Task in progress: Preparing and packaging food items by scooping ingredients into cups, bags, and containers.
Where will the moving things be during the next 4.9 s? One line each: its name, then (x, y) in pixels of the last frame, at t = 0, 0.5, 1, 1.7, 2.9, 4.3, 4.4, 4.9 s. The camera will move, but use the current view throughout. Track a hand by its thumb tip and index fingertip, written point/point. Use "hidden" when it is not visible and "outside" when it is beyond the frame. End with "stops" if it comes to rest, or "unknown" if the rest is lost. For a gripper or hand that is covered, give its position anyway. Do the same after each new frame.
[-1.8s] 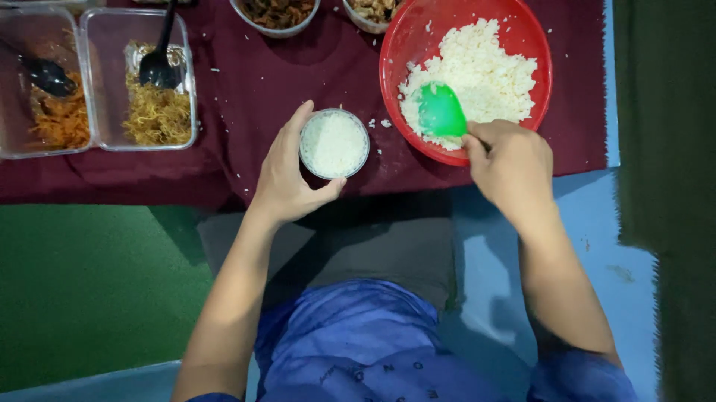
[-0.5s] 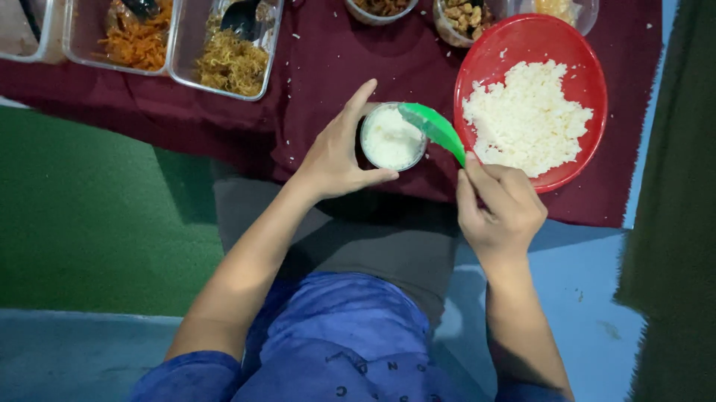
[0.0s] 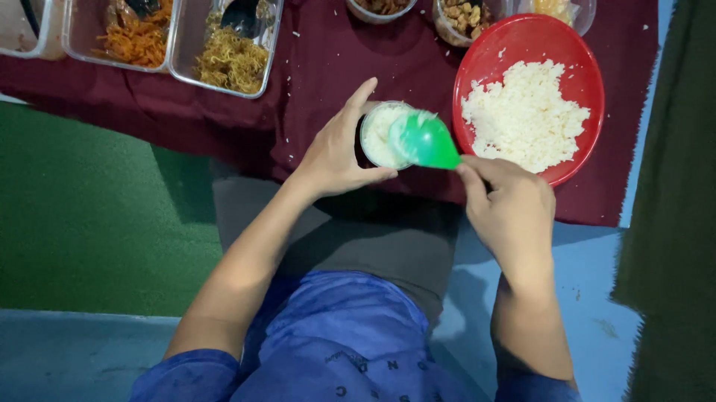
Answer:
green plastic rice spoon: (436, 148) (427, 150) (428, 145) (427, 147) (444, 133) (429, 152) (433, 144) (423, 145)
clear plastic cup of rice: (390, 135) (394, 138) (401, 140) (402, 144) (397, 134) (403, 139) stops
left hand: (395, 178)/(373, 79) (395, 180)/(376, 83) (398, 183)/(379, 80) (401, 184)/(385, 88) (396, 173)/(376, 78) (396, 177)/(380, 81) stops
right hand: (466, 166)/(459, 164) (445, 169)/(441, 163) (444, 167)/(442, 159) (448, 172)/(448, 157) (465, 153)/(467, 157) (462, 169)/(455, 171) (466, 159)/(457, 158) (451, 161)/(441, 165)

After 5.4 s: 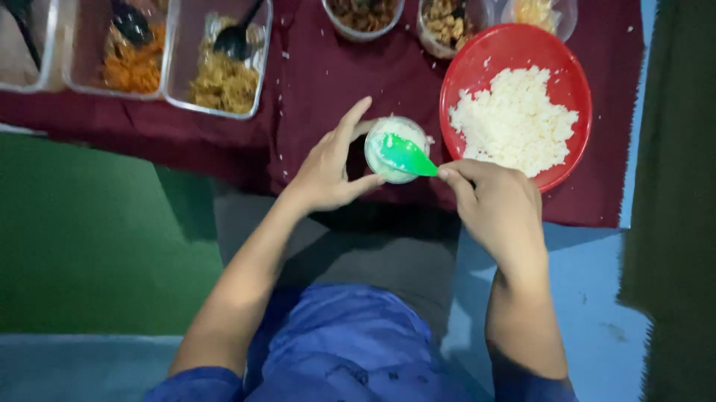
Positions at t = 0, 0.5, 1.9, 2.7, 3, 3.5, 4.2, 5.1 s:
green plastic rice spoon: (415, 161) (415, 158) (420, 164) (412, 167) (413, 166) (425, 153) (422, 160) (429, 155)
left hand: (382, 185)/(367, 100) (401, 198)/(380, 108) (398, 192)/(388, 114) (395, 193)/(389, 115) (396, 191)/(383, 116) (392, 189)/(390, 119) (383, 174)/(385, 114) (399, 188)/(390, 114)
right hand: (450, 171)/(439, 174) (433, 179)/(432, 178) (436, 185)/(434, 184) (434, 184)/(429, 183) (433, 183)/(427, 181) (445, 169)/(442, 167) (445, 178)/(436, 179) (450, 176)/(452, 178)

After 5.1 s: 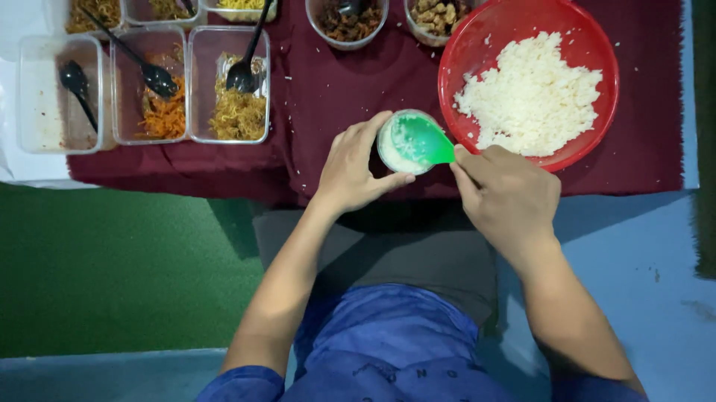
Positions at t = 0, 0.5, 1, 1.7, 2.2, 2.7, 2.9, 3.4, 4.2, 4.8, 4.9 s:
green plastic rice spoon: (433, 145) (433, 143) (425, 144) (440, 141) (429, 143) (433, 147) (438, 145) (443, 115) (468, 148) (450, 151) (445, 156)
left hand: (411, 182)/(390, 112) (411, 181)/(389, 114) (409, 183)/(389, 114) (405, 176)/(377, 141) (405, 175)/(379, 138) (396, 162)/(370, 137) (381, 145)/(372, 152) (364, 136)/(360, 158) (334, 118)/(369, 111) (436, 173)/(399, 101) (426, 172)/(402, 103)
right hand: (458, 162)/(461, 164) (457, 164)/(457, 157) (444, 164)/(449, 156) (454, 164)/(462, 154) (443, 162)/(448, 156) (445, 166)/(453, 160) (463, 166)/(462, 161) (469, 148)/(464, 158) (493, 177)/(487, 190) (478, 177)/(470, 173) (472, 180)/(467, 175)

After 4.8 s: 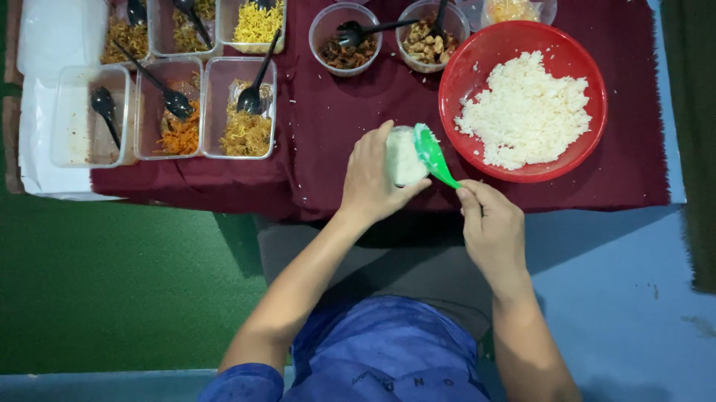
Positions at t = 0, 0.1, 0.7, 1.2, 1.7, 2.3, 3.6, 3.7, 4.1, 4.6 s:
green plastic rice spoon: (436, 163) (433, 167) (414, 165) (411, 166) (405, 180) (479, 163) (480, 181) (467, 178) (426, 177) (395, 157)
clear plastic cup of rice: (404, 157) (404, 157) (394, 164) (394, 165) (393, 165) (373, 146) stops
left hand: (426, 184)/(390, 119) (417, 184)/(393, 121) (405, 197)/(381, 134) (403, 200)/(382, 134) (399, 197)/(377, 133) (427, 181)/(432, 163) (365, 149)/(379, 142) (360, 147)/(369, 147) (354, 159)/(367, 154) (347, 166)/(353, 147)
right hand: (463, 186)/(456, 183) (458, 189)/(453, 185) (431, 179)/(430, 183) (434, 182)/(429, 184) (434, 192)/(427, 189) (503, 184)/(496, 178) (503, 202)/(498, 193) (493, 201)/(486, 193) (448, 193)/(444, 183) (420, 172)/(417, 165)

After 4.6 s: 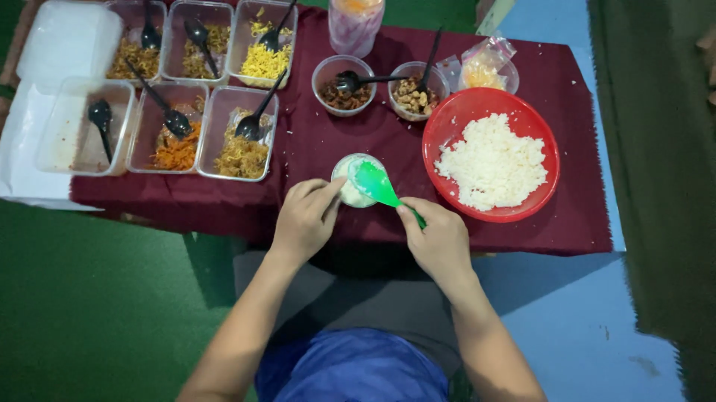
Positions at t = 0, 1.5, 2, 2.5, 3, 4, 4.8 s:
green plastic rice spoon: (384, 190) (475, 182) (566, 214) stops
clear plastic cup of rice: (358, 181) (361, 182) (365, 181) (405, 180) (471, 176) (464, 174) (464, 174)
red bowl of rice: (491, 155) (491, 155) (491, 155) (542, 164) (582, 176) stops
left hand: (336, 196)/(344, 179) (368, 217)/(336, 154) (382, 207)/(362, 145) (415, 206)/(410, 147) (474, 200)/(479, 149) (378, 198)/(371, 198) (356, 186)/(338, 199)
right hand: (403, 206)/(400, 200) (487, 206)/(490, 199) (540, 205)/(543, 209) (569, 212)/(564, 213) (646, 228)/(654, 231) (416, 221)/(423, 219) (493, 77)/(506, 51)

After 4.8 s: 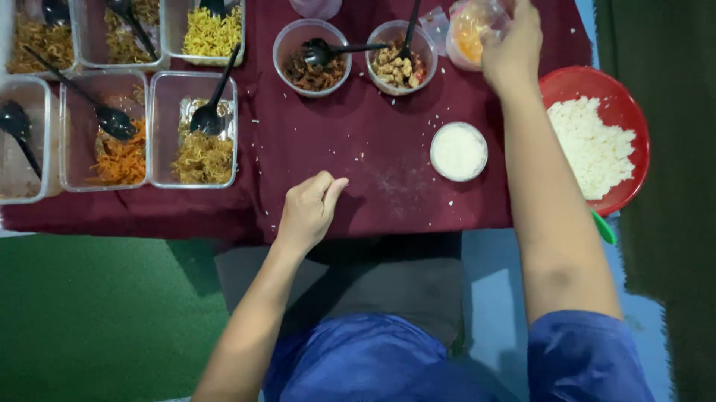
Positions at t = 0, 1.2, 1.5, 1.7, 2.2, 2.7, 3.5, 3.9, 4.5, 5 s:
small clear zip bag: (492, 22) (499, 121) (492, 173) (474, 186) (386, 229) (352, 236) (336, 239) (342, 206) (297, 225) (165, 207)
clear plastic pouch: (481, 22) (455, 99) (481, 24) (478, 32) stops
left hand: (344, 182)/(325, 199) (443, 82)/(444, 89) (468, 25)/(469, 17) (462, 41)/(452, 14) (382, 234)/(379, 227) (338, 238)/(336, 238) (322, 237)/(322, 232) (312, 227)/(301, 218) (291, 230)/(287, 219) (147, 216)/(153, 206)
right hand: (490, 35)/(505, 2) (527, 126)/(526, 121) (526, 171)/(528, 166) (506, 185)/(507, 175) (408, 221)/(408, 214) (358, 235)/(369, 207) (343, 257)/(341, 235) (352, 220)/(351, 212) (310, 226)/(298, 220) (162, 80)/(149, 60)

